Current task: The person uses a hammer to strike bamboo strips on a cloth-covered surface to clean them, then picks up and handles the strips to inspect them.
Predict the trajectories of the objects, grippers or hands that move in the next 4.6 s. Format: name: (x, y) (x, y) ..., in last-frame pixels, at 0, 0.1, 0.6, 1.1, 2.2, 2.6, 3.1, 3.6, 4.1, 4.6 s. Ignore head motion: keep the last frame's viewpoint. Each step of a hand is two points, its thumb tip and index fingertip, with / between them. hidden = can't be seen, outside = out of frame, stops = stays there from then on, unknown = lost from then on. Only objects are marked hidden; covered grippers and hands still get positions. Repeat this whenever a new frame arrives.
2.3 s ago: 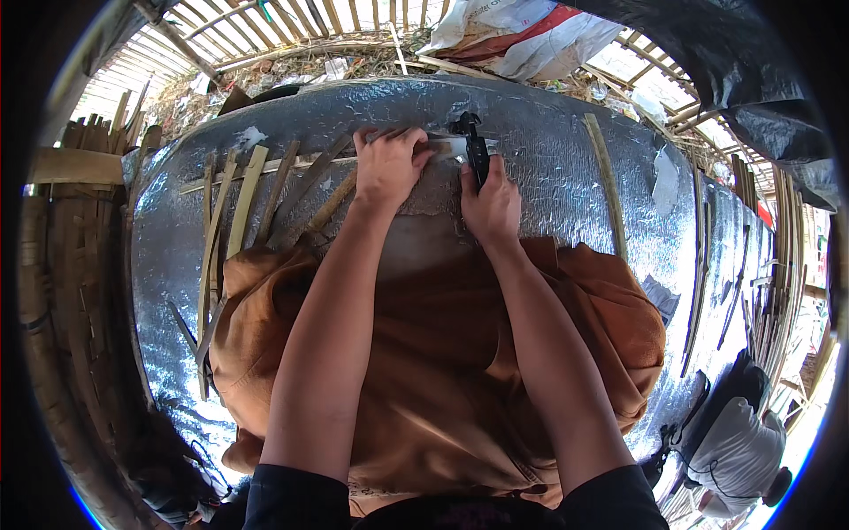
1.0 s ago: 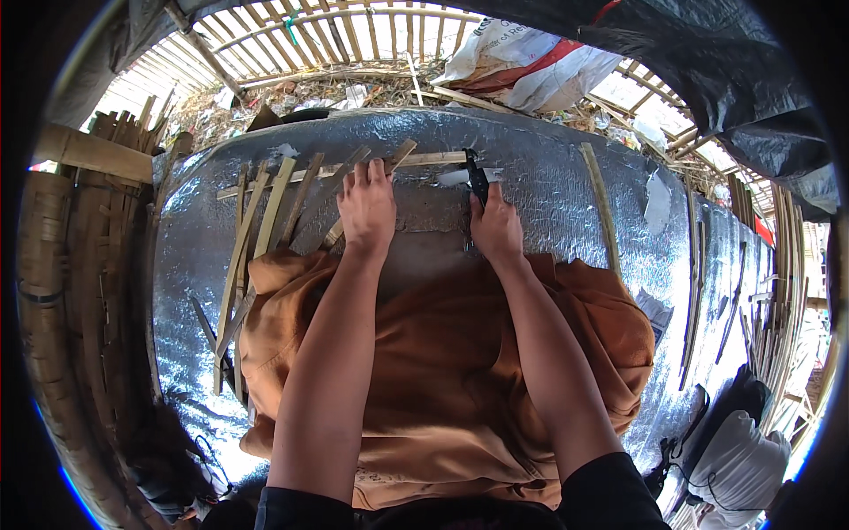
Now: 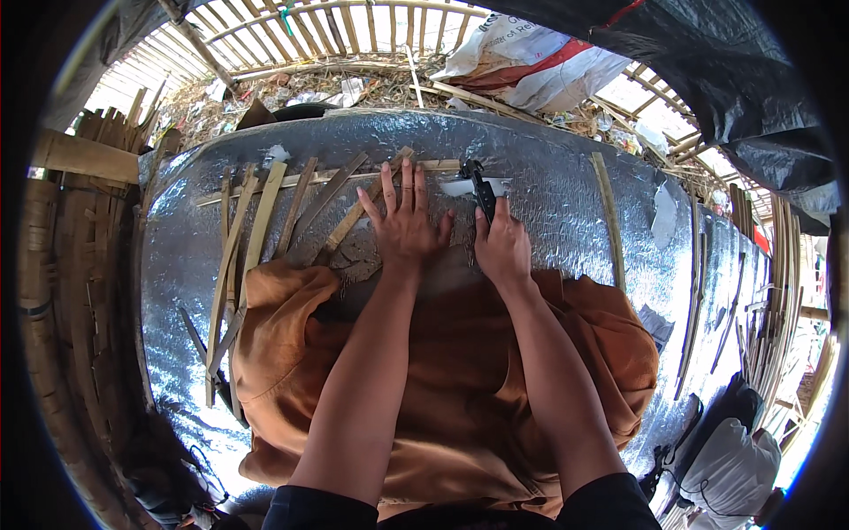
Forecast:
black multi-tool claw hammer: (482, 188) (482, 189) (463, 178) (468, 181) (472, 184) (479, 172) (465, 183) (476, 180) (489, 170) (503, 170)
right hand: (480, 213)/(495, 204) (482, 214)/(498, 204) (462, 204)/(478, 196) (464, 209)/(480, 193) (471, 209)/(486, 201) (475, 206)/(496, 195) (460, 208)/(476, 197) (468, 208)/(486, 192) (467, 205)/(490, 187) (475, 200)/(496, 189)

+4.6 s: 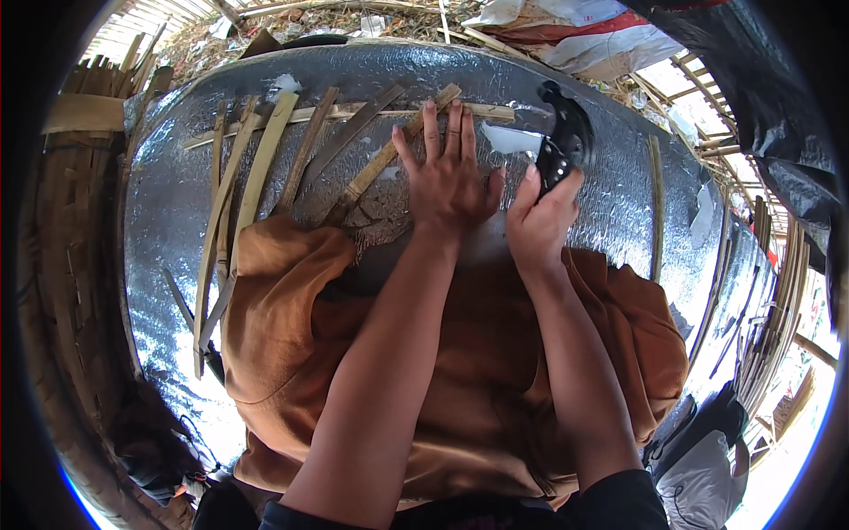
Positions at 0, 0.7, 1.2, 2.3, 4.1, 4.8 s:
black multi-tool claw hammer: (564, 136) (516, 134) (536, 134) (511, 138) (532, 130) (549, 130)
right hand: (527, 165)/(552, 156) (512, 164)/(535, 160) (523, 151)/(531, 159) (506, 163)/(525, 152) (510, 158)/(532, 147) (513, 164)/(536, 152)

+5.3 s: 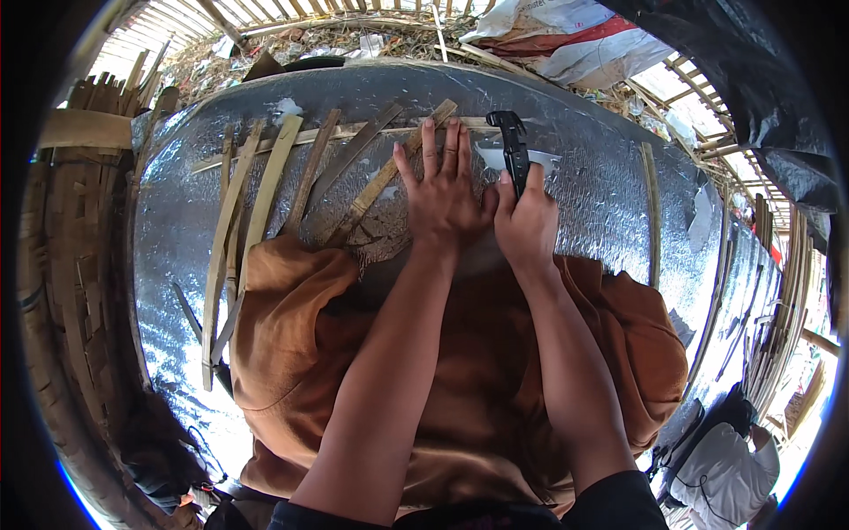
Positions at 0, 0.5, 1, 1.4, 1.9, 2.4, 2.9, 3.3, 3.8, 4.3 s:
black multi-tool claw hammer: (515, 148) (508, 151) (525, 139) (549, 136) (546, 140) (571, 139) (515, 188) (516, 181) (510, 173) (520, 183)
right hand: (508, 179)/(526, 169) (512, 175)/(532, 171) (521, 173)/(541, 167) (533, 155)/(539, 161) (530, 151)/(530, 166) (554, 158)/(561, 169) (510, 198)/(536, 191) (506, 190)/(534, 181) (501, 183)/(529, 177) (511, 197)/(544, 181)

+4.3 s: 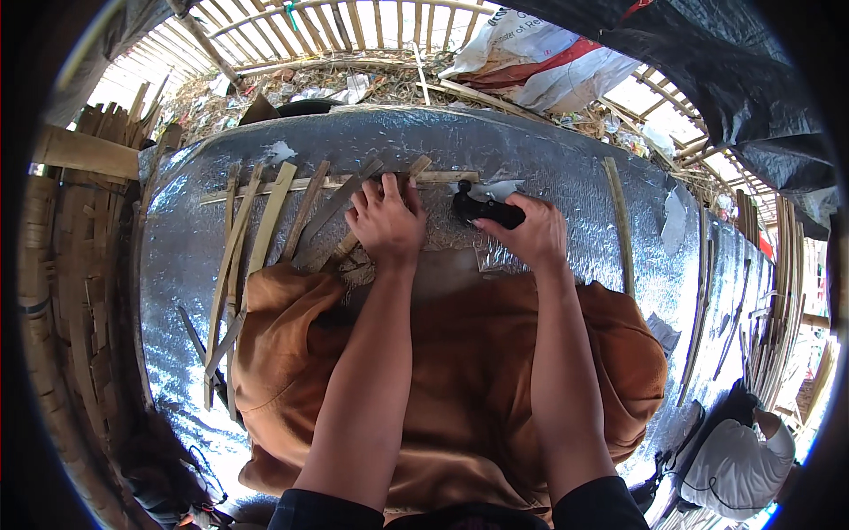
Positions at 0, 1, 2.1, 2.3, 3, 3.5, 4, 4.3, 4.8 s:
black multi-tool claw hammer: (486, 209) (481, 204) (481, 197) (481, 195) (507, 192) (511, 183) (469, 186) (462, 197) (453, 207)
left hand: (408, 183)/(389, 181) (407, 184)/(390, 182) (409, 182)/(387, 183) (409, 181)/(386, 183) (411, 181)/(388, 188) (409, 179)/(385, 181) (393, 168)/(375, 170) stops
right hand: (478, 223)/(507, 205) (476, 215)/(504, 200) (479, 222)/(496, 212) (480, 220)/(495, 211) (479, 222)/(501, 210) (493, 212)/(510, 206) (467, 210)/(483, 202) (457, 212)/(477, 202) (454, 223)/(479, 215)

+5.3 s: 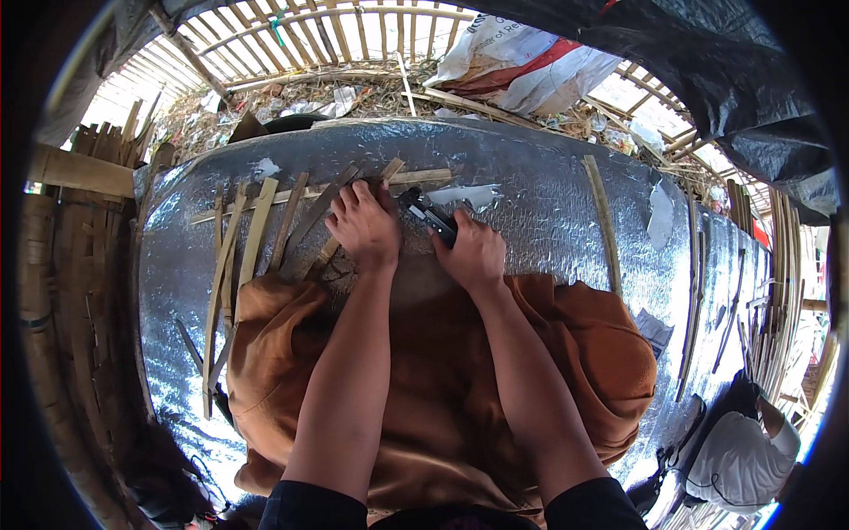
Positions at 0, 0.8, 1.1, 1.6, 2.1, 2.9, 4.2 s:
black multi-tool claw hammer: (428, 216) (452, 202) (456, 206) (453, 203) (453, 203) (456, 193) (486, 179)
right hand: (435, 232)/(455, 222) (445, 213)/(466, 219) (450, 216)/(468, 222) (449, 214)/(467, 217) (447, 213)/(467, 217) (454, 227)/(473, 212) (453, 211)/(469, 208)

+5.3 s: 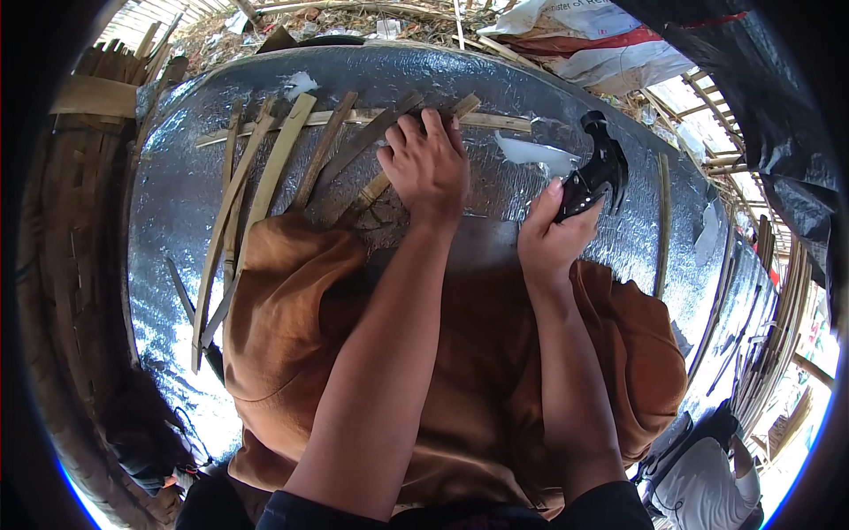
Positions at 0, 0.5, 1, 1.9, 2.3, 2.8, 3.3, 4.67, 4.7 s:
black multi-tool claw hammer: (597, 168) (546, 139) (527, 143) (585, 159) (572, 151) (555, 147) (547, 157) (524, 130) (524, 131)
left hand: (447, 121)/(424, 124) (446, 124)/(423, 128) (446, 122)/(423, 125) (488, 125)/(498, 115) (478, 133)/(490, 125) (477, 143)/(491, 117) (453, 149)/(433, 134) stops
right hand: (534, 173)/(549, 177) (522, 172)/(541, 175) (533, 172)/(545, 176) (562, 162)/(550, 174) (551, 157)/(544, 167) (553, 169)/(553, 183) (557, 160)/(541, 160) (529, 98)/(548, 105) (527, 102)/(547, 112)

